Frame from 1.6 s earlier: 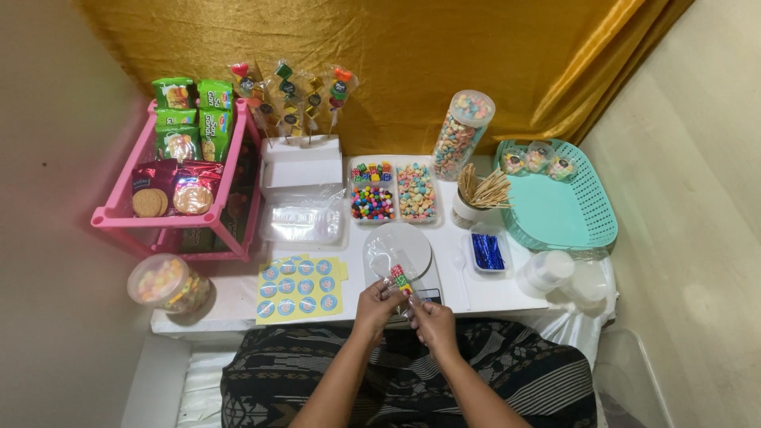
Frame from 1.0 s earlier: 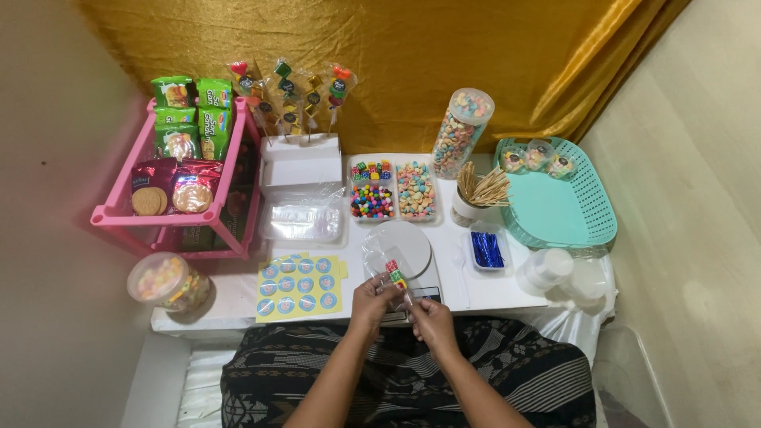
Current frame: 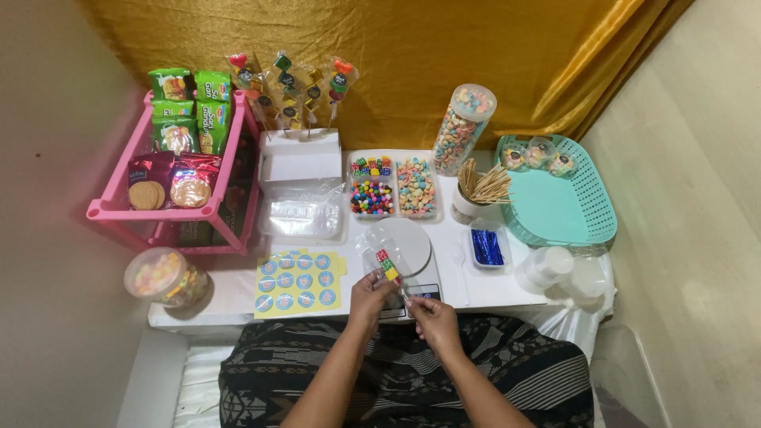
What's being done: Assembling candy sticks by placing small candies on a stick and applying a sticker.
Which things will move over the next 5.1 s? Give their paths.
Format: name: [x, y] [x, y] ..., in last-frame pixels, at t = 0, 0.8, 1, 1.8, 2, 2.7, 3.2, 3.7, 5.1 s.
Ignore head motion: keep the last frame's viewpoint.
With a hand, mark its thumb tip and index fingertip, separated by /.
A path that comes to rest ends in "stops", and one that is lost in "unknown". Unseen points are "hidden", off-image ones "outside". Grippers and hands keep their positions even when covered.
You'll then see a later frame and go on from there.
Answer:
candy stick with red, green and yellow cubes: [389, 269] [384, 264] [385, 263] [390, 257] [390, 257] [391, 256] [393, 254] [393, 256] [405, 275]
small clear plastic bag: [383, 259] [381, 259] [383, 259] [390, 258] [390, 258] [392, 258] [393, 257] [394, 257] [405, 278]
left hand: [396, 286]/[390, 271] [390, 282]/[388, 273] [392, 283]/[389, 274] [400, 281]/[403, 277] [401, 280]/[402, 277] [397, 277]/[403, 277] [399, 276]/[404, 278] [400, 277]/[405, 278] [405, 298]/[407, 300]
right hand: [408, 305]/[407, 303] [410, 311]/[406, 312] [410, 311]/[407, 313] [415, 306]/[413, 306] [415, 306]/[413, 306] [417, 302]/[414, 301] [417, 304]/[414, 301] [415, 305]/[412, 301] [403, 295]/[405, 287]

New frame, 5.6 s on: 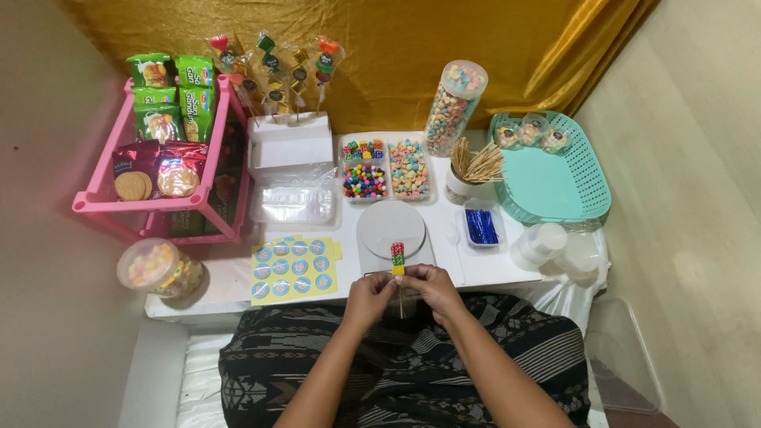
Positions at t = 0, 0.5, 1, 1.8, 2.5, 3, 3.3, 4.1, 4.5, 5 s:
left hand: [394, 283]/[396, 283] [394, 286]/[393, 278] [399, 289]/[391, 263] [396, 288]/[390, 254] [395, 295]/[391, 283] [395, 298]/[394, 288] [393, 296]/[392, 286] [395, 291]/[393, 284] [395, 291]/[394, 284] [397, 286]/[391, 277]

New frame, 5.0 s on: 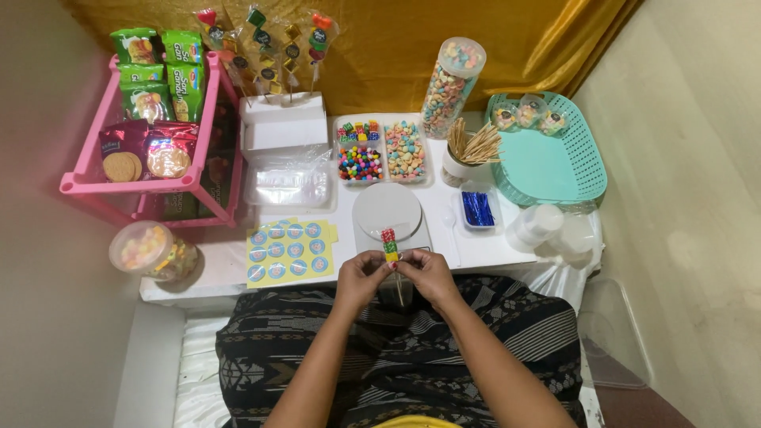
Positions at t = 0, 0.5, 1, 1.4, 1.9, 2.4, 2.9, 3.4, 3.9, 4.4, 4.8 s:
right hand: [393, 268]/[393, 264] [390, 269]/[392, 268] [390, 270]/[393, 269] [390, 273]/[392, 269] [394, 273]/[392, 267] [393, 270]/[389, 261] [398, 260]/[400, 253] [394, 263]/[397, 250] [479, 207]/[478, 203] [487, 206]/[490, 206] [490, 203]/[489, 206]

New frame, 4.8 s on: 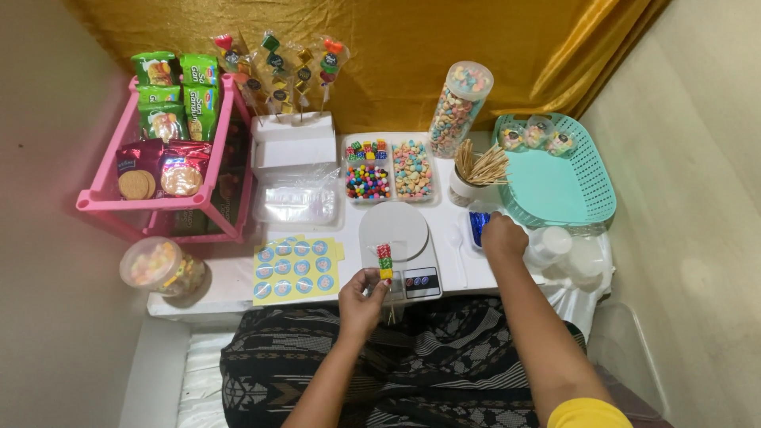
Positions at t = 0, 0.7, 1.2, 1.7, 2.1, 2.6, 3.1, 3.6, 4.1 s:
candy stick with red, green and yellow cubes: [385, 265] [383, 262] [389, 265] [388, 265] [390, 268] [395, 265] [405, 256] [397, 261] [404, 259]
small clear plastic bag: [385, 269] [384, 266] [389, 267] [388, 266] [390, 268] [394, 265] [404, 259] [396, 261] [402, 259]
blue twist tie: hidden [411, 264] [405, 270] [404, 270] [403, 272] [404, 284] [408, 294] stops
left hand: [386, 285]/[385, 276] [387, 281]/[384, 273] [391, 284]/[388, 276] [390, 285]/[387, 276] [393, 288]/[389, 280] [398, 288]/[393, 277] [390, 285]/[389, 277] [399, 287]/[393, 279] [402, 288]/[399, 279]
right hand: [497, 224]/[496, 227] [403, 286]/[404, 274] [398, 287]/[400, 281] [397, 292]/[397, 283] [399, 293]/[399, 283] [401, 293]/[398, 289] [406, 281]/[405, 281] stops

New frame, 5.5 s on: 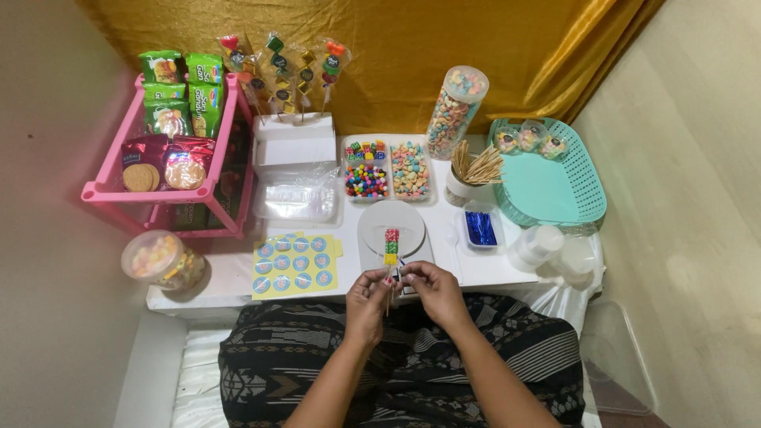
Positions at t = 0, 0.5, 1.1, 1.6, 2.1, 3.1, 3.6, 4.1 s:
right hand: [408, 280]/[400, 270] [405, 275]/[403, 269] [404, 278]/[401, 270] [406, 277]/[408, 268] [395, 277]/[385, 277] [391, 279]/[385, 273] [395, 278]/[399, 295] [393, 274]/[404, 284]

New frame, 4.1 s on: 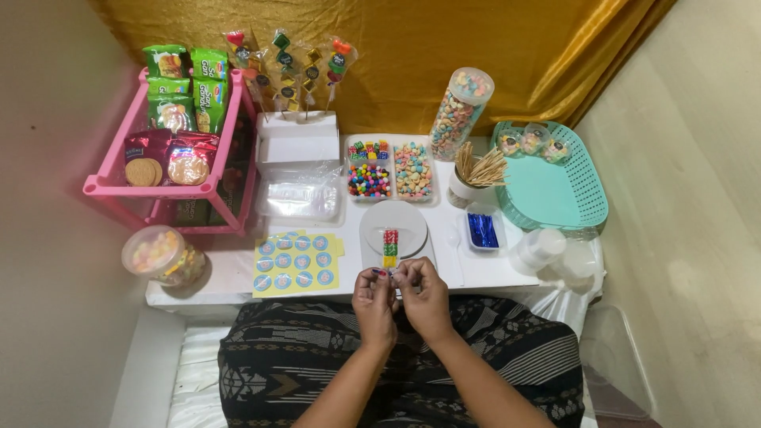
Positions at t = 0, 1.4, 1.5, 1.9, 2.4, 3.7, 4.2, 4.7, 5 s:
right hand: [396, 273]/[407, 283] [384, 275]/[385, 271] [386, 274]/[387, 273] [389, 273]/[392, 273] [391, 269]/[394, 266] [395, 266]/[401, 255] [406, 272]/[400, 265] [398, 280]/[394, 271] [400, 270]/[405, 251]

